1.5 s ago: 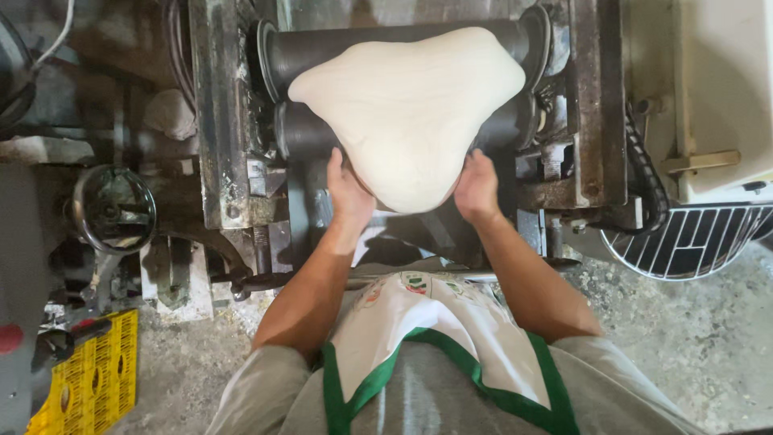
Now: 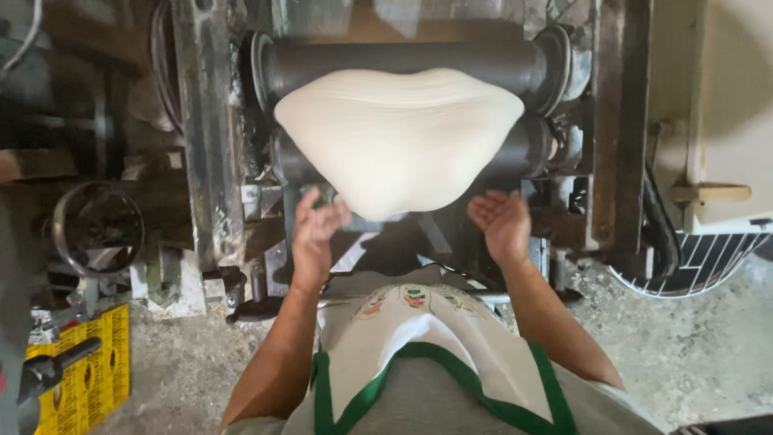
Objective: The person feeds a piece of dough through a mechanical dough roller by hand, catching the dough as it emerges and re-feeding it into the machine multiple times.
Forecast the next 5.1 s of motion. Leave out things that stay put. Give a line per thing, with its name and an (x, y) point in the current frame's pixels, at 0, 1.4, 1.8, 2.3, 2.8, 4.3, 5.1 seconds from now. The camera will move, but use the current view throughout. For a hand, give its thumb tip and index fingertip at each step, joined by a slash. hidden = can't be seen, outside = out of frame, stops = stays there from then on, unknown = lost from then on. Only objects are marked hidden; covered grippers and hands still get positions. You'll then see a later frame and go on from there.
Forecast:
left hand: (312, 216)/(324, 195) (326, 199)/(343, 192) (351, 151)/(366, 147) (325, 177)/(365, 161) (334, 199)/(352, 210) (344, 155)/(359, 160) (321, 200)/(351, 175)
right hand: (518, 191)/(490, 190) (496, 199)/(475, 197) (456, 158)/(441, 154) (493, 172)/(454, 162) (475, 190)/(458, 191) (454, 170)/(441, 166) (507, 189)/(472, 177)

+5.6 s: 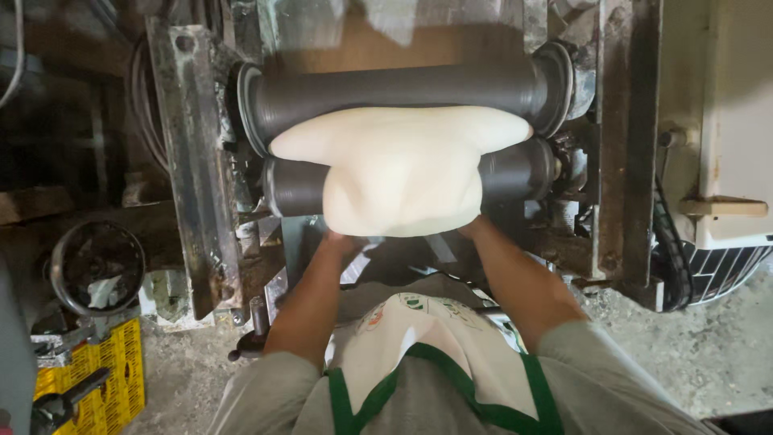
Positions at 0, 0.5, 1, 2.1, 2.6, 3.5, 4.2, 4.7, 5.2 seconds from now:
left hand: (348, 196)/(360, 195) (348, 215)/(364, 196) (317, 233)/(334, 221) (314, 244)/(334, 221) (342, 179)/(359, 171) (313, 251)/(329, 228) (369, 213)/(375, 199) (317, 248)/(311, 221) (352, 172)/(366, 167)
right hand: (452, 185)/(439, 181) (442, 202)/(429, 187) (499, 219)/(482, 213) (504, 212)/(480, 208) (447, 172)/(433, 173) (512, 219)/(499, 212) (443, 199)/(431, 191) (512, 229)/(491, 216) (450, 172)/(437, 172)

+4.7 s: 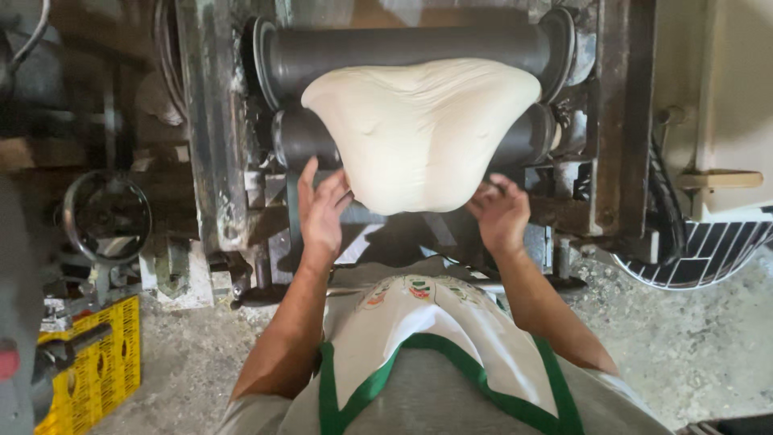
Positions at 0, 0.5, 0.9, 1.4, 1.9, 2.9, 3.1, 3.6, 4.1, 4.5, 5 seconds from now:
large pale dough piece: (417, 129) (412, 129) (410, 126) (408, 128) (397, 128) (411, 128) (413, 136) (412, 122) (412, 135) (412, 125) (409, 119)
left hand: (325, 194)/(320, 172) (359, 140)/(372, 137) (354, 168)/(372, 161) (315, 189)/(326, 174) (353, 132)/(366, 127) (341, 188)/(358, 204) (345, 146)/(361, 144) (329, 177)/(357, 165) (350, 155)/(364, 158) (373, 164)/(377, 153) (317, 186)/(344, 165)
right hand: (514, 190)/(494, 179) (454, 146)/(441, 148) (464, 162)/(445, 152) (509, 185)/(486, 186) (448, 142)/(435, 141) (471, 182)/(460, 183) (466, 151)/(450, 152) (498, 165)/(483, 153) (459, 164)/(446, 166) (456, 148)/(438, 147) (532, 180)/(497, 174)

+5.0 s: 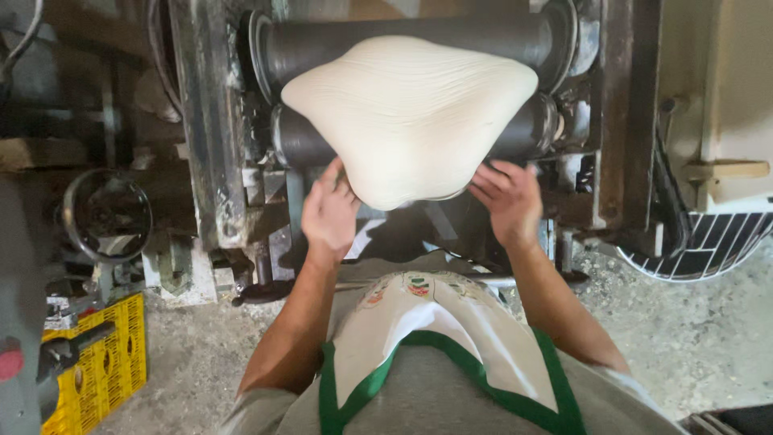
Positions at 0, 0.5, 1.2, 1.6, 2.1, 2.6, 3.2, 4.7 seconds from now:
large pale dough piece: (408, 116) (416, 130) (415, 125) (416, 125) (410, 120) (406, 122) (408, 117) (398, 116)
left hand: (316, 186)/(343, 163) (359, 147)/(366, 136) (313, 174)/(347, 155) (344, 177)/(359, 180) (375, 172)/(376, 157) (304, 194)/(318, 169) (358, 153)/(363, 142) (355, 159)/(371, 150)
right hand: (533, 176)/(498, 171) (467, 138)/(452, 140) (516, 169)/(475, 157) (471, 165)/(457, 167) (459, 146)/(438, 142) (524, 176)/(493, 171) (454, 139)/(437, 139) (456, 149)/(436, 140)

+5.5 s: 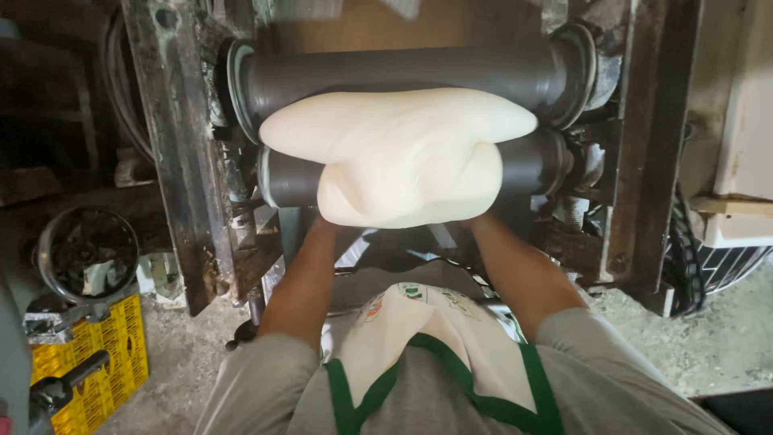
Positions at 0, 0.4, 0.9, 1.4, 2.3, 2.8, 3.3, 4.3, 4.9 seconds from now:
large pale dough piece: (405, 152) (405, 160) (406, 164) (412, 150) (411, 155) (410, 150) (395, 189) (405, 169) (410, 153)
left hand: (338, 176)/(356, 168) (351, 203)/(364, 188) (301, 257)/(321, 227) (338, 167)/(353, 154) (318, 236)/(340, 229) (353, 188)/(362, 173) (296, 251)/(330, 220) (332, 214)/(356, 195) (333, 219)/(348, 225)
right hand: (451, 170)/(438, 168) (472, 196)/(447, 180) (549, 226)/(518, 218) (462, 179)/(452, 172) (504, 205)/(481, 213) (453, 176)/(437, 173) (517, 224)/(470, 206) (467, 204)/(447, 186) (467, 197)/(455, 197)

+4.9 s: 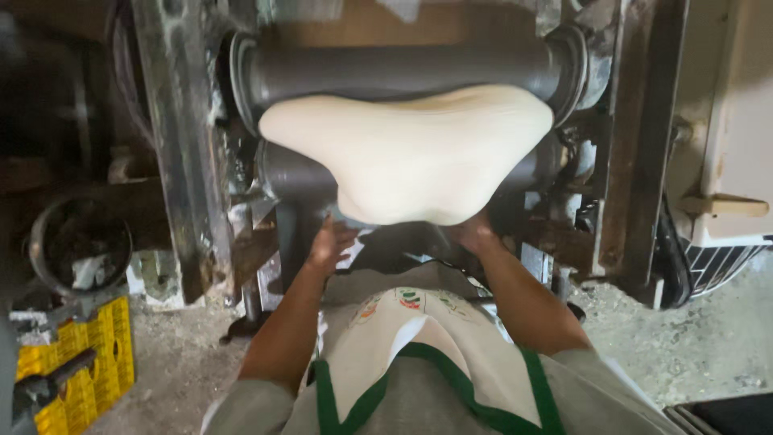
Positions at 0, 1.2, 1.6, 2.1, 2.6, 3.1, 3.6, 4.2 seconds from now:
large pale dough piece: (408, 151) (402, 149) (410, 150) (404, 174) (402, 151) (400, 155) (403, 154) (407, 144)
left hand: (332, 215)/(346, 222) (313, 215)/(330, 210) (345, 167)/(354, 152) (310, 219)/(353, 197) (339, 184)/(356, 187) (341, 195)/(362, 183) (299, 228)/(315, 204) (353, 181)/(359, 171)
right hand: (464, 195)/(452, 196) (481, 209)/(463, 203) (450, 183)/(439, 176) (472, 217)/(452, 199) (460, 179)/(443, 178) (457, 188)/(438, 178) (511, 217)/(488, 209) (450, 176)/(432, 172)

